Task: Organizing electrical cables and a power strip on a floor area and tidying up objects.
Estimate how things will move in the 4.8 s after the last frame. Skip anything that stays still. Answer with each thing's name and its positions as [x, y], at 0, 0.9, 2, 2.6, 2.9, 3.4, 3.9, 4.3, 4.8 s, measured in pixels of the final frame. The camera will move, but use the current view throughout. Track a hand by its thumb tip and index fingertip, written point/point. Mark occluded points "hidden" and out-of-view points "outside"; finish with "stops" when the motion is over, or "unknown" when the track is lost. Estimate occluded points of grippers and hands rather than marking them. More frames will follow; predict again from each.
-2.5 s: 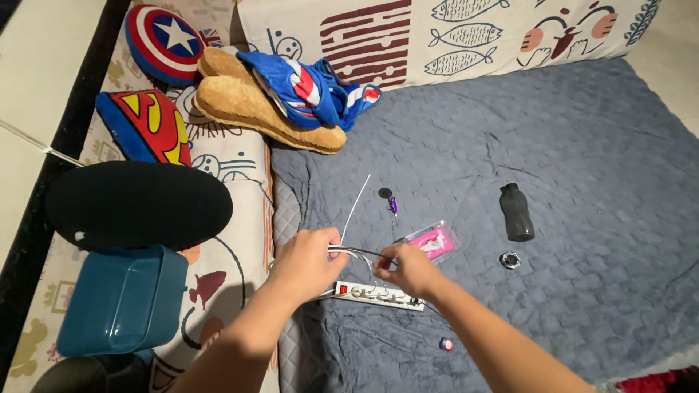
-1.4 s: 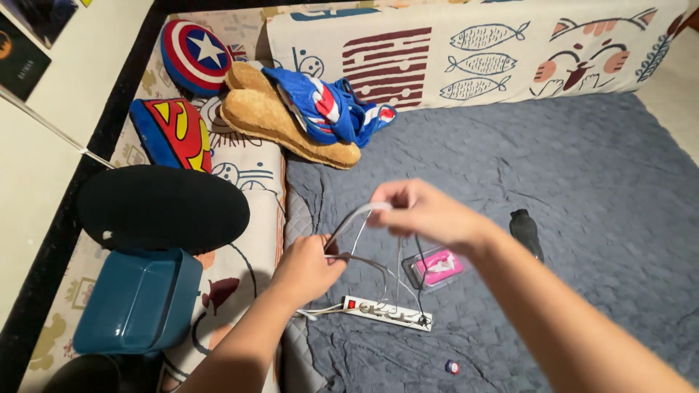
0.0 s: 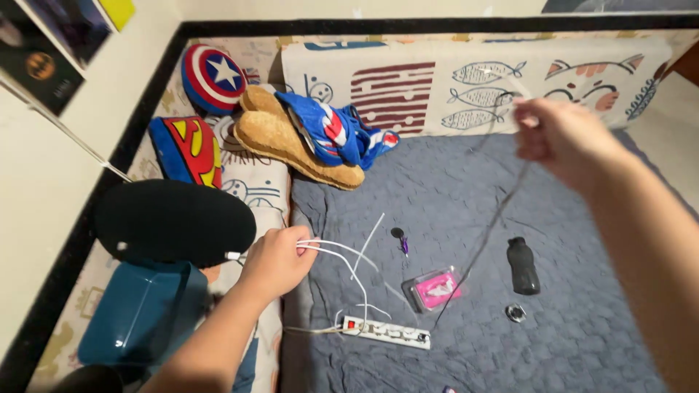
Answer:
bundle of white and black cables: [366, 260] [285, 182] [325, 183] [373, 236] [345, 252] [324, 284] [308, 276] [405, 281] [435, 295]
left hand: [317, 243]/[302, 252] [258, 166]/[243, 164] [349, 189]/[362, 219] [321, 173]/[348, 187] [266, 186]/[289, 195] [212, 234]/[218, 240] [205, 244]/[214, 247] [327, 259]/[314, 233] [426, 300]/[424, 296]
right hand: [519, 103]/[528, 120] [278, 162]/[277, 187] [301, 133]/[294, 139] [380, 287]/[387, 303] [401, 307]/[410, 319] [412, 319]/[420, 334] [391, 277]/[393, 298] [415, 308]/[420, 316] [443, 305]/[439, 312]

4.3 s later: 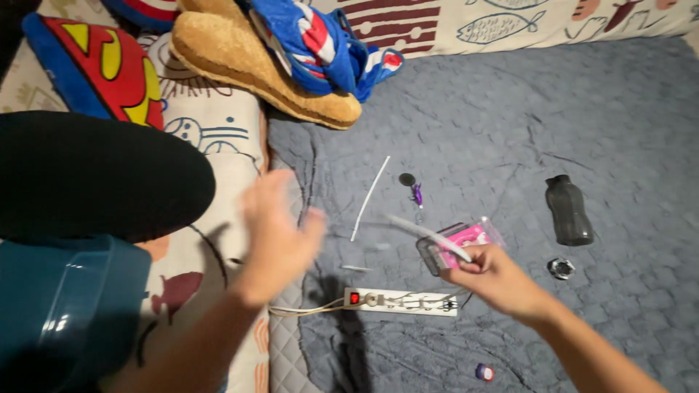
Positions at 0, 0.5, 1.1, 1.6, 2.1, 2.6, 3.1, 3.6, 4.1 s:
bundle of white and black cables: [431, 237] [479, 255] [424, 200] [365, 221] [333, 232] [399, 246] [459, 258] [449, 259] [416, 207]
white power strip: [401, 301] [401, 301] [401, 301] [401, 301] [401, 301] [401, 301] [407, 295] [394, 286] [324, 221]
left hand: [313, 211]/[289, 172] [470, 264]/[464, 257] [415, 184]/[384, 213] [350, 192]/[343, 206] [297, 207]/[295, 209] [354, 277]/[345, 255] [388, 312]/[387, 277] [389, 299]/[385, 281] [318, 265]/[295, 254]
right hand: [448, 273]/[456, 284] [490, 267]/[483, 278] [438, 245]/[454, 269] [350, 275]/[353, 274] [351, 277]/[376, 300] [414, 275]/[436, 294] [462, 293]/[476, 313] [443, 281]/[454, 300] [406, 232]/[425, 259]

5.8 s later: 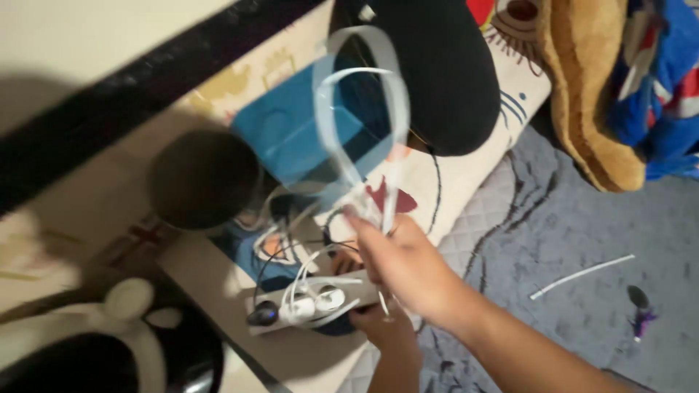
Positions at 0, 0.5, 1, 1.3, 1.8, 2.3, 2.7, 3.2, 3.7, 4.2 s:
bundle of white and black cables: [358, 164] [439, 112] [297, 206] [250, 219] [329, 231] [336, 229] [331, 225] [350, 225] [354, 226] [349, 219]
white power strip: [311, 302] [354, 291] [354, 291] [354, 291] [354, 291] [354, 291] [354, 291] [351, 294] [369, 292] [372, 259]
left hand: [387, 293]/[364, 300] [340, 241]/[295, 202] unknown
right hand: [355, 220]/[356, 248] [419, 121]/[424, 170] [370, 231]/[378, 223] [350, 255]/[359, 238] [358, 234]/[369, 234] [358, 223]/[364, 215] [349, 218]/[352, 208] [406, 271]/[408, 255] [409, 276]/[384, 295] [411, 238]/[400, 258]

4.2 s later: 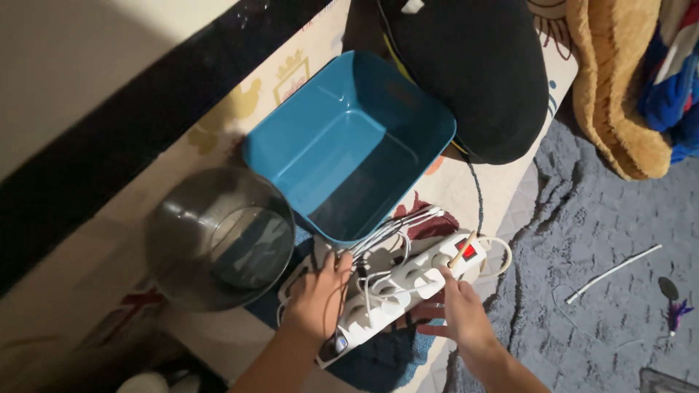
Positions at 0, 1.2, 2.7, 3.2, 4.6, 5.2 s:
bundle of white and black cables: [369, 246] [354, 118] [323, 129] [359, 130] [364, 159] [364, 159]
white power strip: [399, 293] [396, 281] [396, 281] [392, 287] [392, 245] [392, 245]
left hand: [340, 278]/[337, 252] [324, 125]/[335, 112] [282, 129]/[275, 119] [365, 180]/[356, 170] [369, 221]/[359, 179] [477, 351]/[476, 314]
right hand: [444, 267]/[429, 288] [369, 116]/[376, 123] [353, 143]/[379, 120] [493, 223]/[482, 239] [447, 262]/[440, 253] [610, 372]/[576, 350]

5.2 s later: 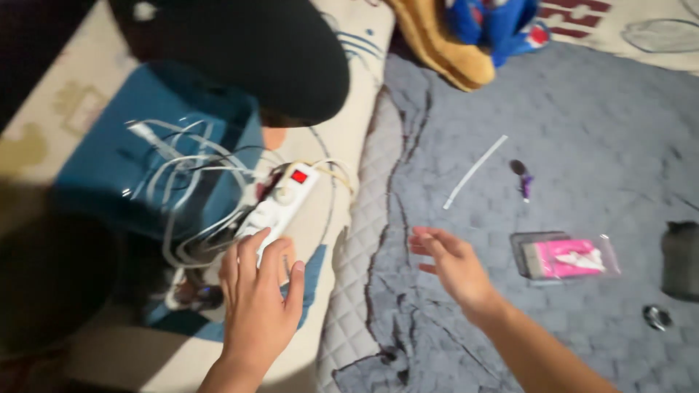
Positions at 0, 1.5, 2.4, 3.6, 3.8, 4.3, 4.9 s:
left hand: [299, 266]/[287, 243] outside/[633, 383] [541, 392]/[540, 385] unknown
right hand: [427, 236]/[414, 233] outside outside unknown

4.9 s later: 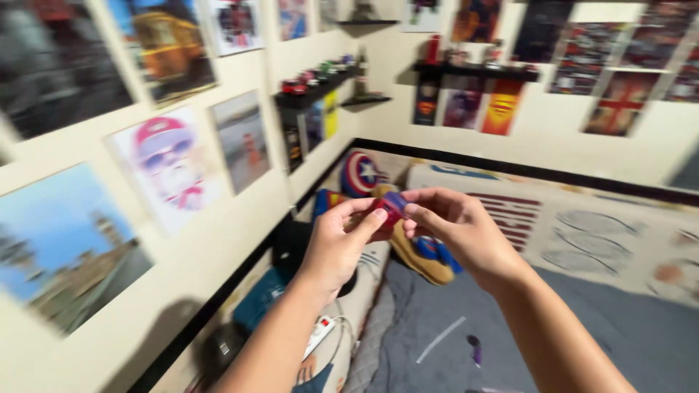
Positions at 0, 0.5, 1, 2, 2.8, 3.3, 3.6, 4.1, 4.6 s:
small pink jar with purple lid: [389, 210] [255, 272] outside outside outside outside outside outside outside
left hand: [380, 213]/[385, 206] [245, 285]/[246, 271] outside outside outside outside outside outside outside
right hand: [412, 209]/[399, 203] [277, 273]/[259, 254] outside outside outside outside outside outside outside

